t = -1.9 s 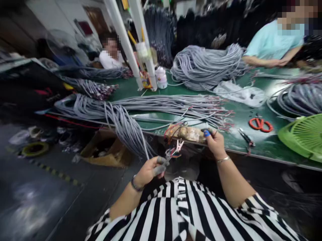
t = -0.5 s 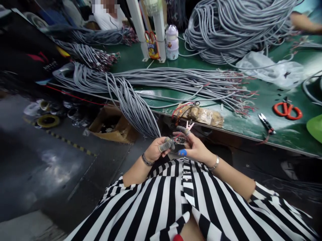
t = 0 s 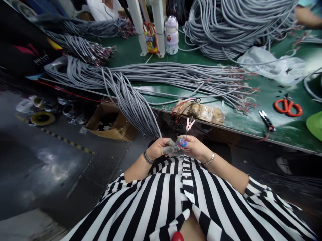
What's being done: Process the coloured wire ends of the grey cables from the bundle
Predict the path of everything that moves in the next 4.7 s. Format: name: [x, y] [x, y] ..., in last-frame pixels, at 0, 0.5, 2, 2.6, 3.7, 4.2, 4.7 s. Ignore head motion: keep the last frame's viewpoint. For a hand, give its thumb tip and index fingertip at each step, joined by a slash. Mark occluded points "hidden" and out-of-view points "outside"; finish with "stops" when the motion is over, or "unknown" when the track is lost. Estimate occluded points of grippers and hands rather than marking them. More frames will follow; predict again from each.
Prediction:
grey cable with coloured wire ends: [159, 133] [158, 123] [159, 121] [158, 124] [159, 121] [159, 123] [157, 123]
left hand: [174, 150]/[174, 151] [180, 156]/[178, 153] [174, 144]/[173, 142] [178, 155]/[178, 152] [164, 145]/[166, 144] [172, 158]/[173, 156] [171, 155]/[170, 154]
right hand: [179, 143]/[180, 144] [191, 140]/[193, 147] [189, 148]/[182, 144] [188, 154]/[178, 150] [185, 146]/[180, 136] [171, 143]/[177, 150] [185, 153]/[179, 155]

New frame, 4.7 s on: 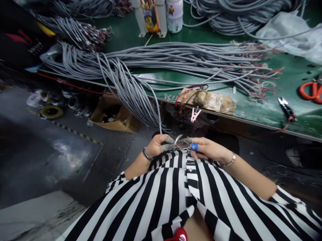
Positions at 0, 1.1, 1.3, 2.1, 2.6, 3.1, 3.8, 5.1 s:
grey cable with coloured wire ends: [158, 114] [162, 116] [159, 110] [161, 113] [161, 111] [162, 108] [160, 101] [160, 105]
left hand: [175, 148]/[173, 146] [177, 155]/[176, 153] [164, 142]/[166, 141] [177, 149]/[177, 148] [182, 149]/[180, 148] [181, 142]/[181, 141] [190, 127]/[188, 125] [186, 142]/[186, 138]
right hand: [189, 146]/[183, 147] [189, 132]/[187, 132] [193, 132]/[189, 127] [176, 138]/[182, 142] [186, 144]/[190, 148] [201, 121]/[203, 130] [199, 106]/[195, 118] [190, 145]/[192, 146]

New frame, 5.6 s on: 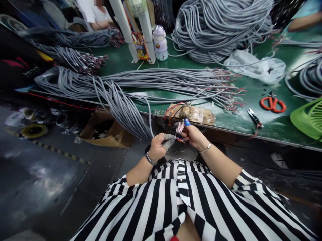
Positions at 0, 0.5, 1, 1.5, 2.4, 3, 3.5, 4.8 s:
grey cable with coloured wire ends: [150, 118] [150, 116] [148, 121] [147, 117] [179, 69] [170, 104] [160, 110] [167, 103]
grey cable with coloured wire ends: hidden hidden hidden hidden [164, 135] [153, 134] stops
left hand: [174, 141]/[174, 138] [177, 139]/[177, 137] [172, 151]/[173, 149] [166, 146]/[168, 144] [175, 92]/[168, 95] [176, 156]/[176, 155] [176, 155]/[177, 151] [170, 162]/[170, 159]
right hand: [185, 118]/[179, 127] [186, 117]/[179, 126] [180, 140]/[181, 145] [188, 136]/[187, 142] [187, 141]/[188, 144] [191, 140]/[191, 140] [203, 128]/[198, 124] [187, 139]/[189, 149]

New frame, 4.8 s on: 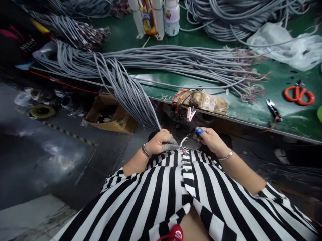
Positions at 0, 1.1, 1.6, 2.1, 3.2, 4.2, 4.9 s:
left hand: [176, 149]/[175, 147] [170, 146]/[169, 143] [174, 150]/[175, 148] [182, 147]/[180, 145] [186, 127]/[184, 124] [179, 140]/[179, 139] [187, 127]/[185, 125]
right hand: [195, 128]/[196, 138] [178, 144]/[173, 145] [185, 128]/[189, 133] [181, 140]/[190, 147] [196, 105]/[189, 118] [199, 110]/[189, 119] [194, 108]/[190, 118]

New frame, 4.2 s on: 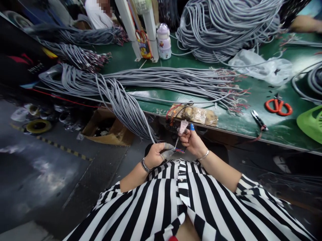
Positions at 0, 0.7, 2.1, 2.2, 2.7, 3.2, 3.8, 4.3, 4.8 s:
grey cable with coloured wire ends: [151, 137] [153, 131] [152, 139] [151, 141] [162, 99] [177, 101] hidden hidden hidden
grey cable with coloured wire ends: hidden hidden hidden hidden hidden [170, 152] [145, 137] [141, 137] [143, 132]
left hand: [174, 152]/[174, 151] [180, 139]/[179, 137] [172, 152]/[174, 150] [171, 154]/[173, 153] [183, 111]/[186, 108] [216, 99]/[214, 97] [169, 154]/[170, 155] [162, 158]/[164, 156] [175, 146]/[177, 142]
right hand: [191, 123]/[183, 132] [185, 121]/[184, 130] [179, 140]/[183, 144] [186, 133]/[189, 138] [185, 143]/[187, 147] [193, 142]/[193, 146] [189, 140]/[188, 146] [176, 145]/[180, 145] [186, 147]/[185, 148]

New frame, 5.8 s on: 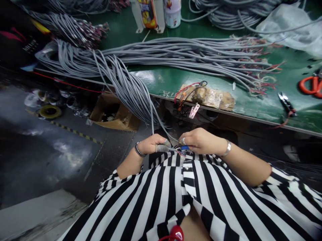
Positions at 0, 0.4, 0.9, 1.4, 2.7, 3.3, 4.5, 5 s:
grey cable with coloured wire ends: [152, 123] [153, 121] [154, 122] [154, 121] [156, 122] [158, 127] [156, 118] [157, 122]
left hand: [170, 151]/[170, 153] [175, 147]/[175, 150] [180, 147]/[180, 147] [173, 140]/[173, 143] [175, 143]/[174, 146] [178, 153]/[177, 154] [180, 130]/[180, 131] [186, 137]/[186, 136]
right hand: [184, 146]/[181, 150] [192, 139]/[194, 143] [193, 121]/[196, 131] [184, 136]/[179, 137] [184, 138]/[177, 136] [198, 120]/[198, 120] [204, 104]/[196, 119] [191, 131]/[193, 134]

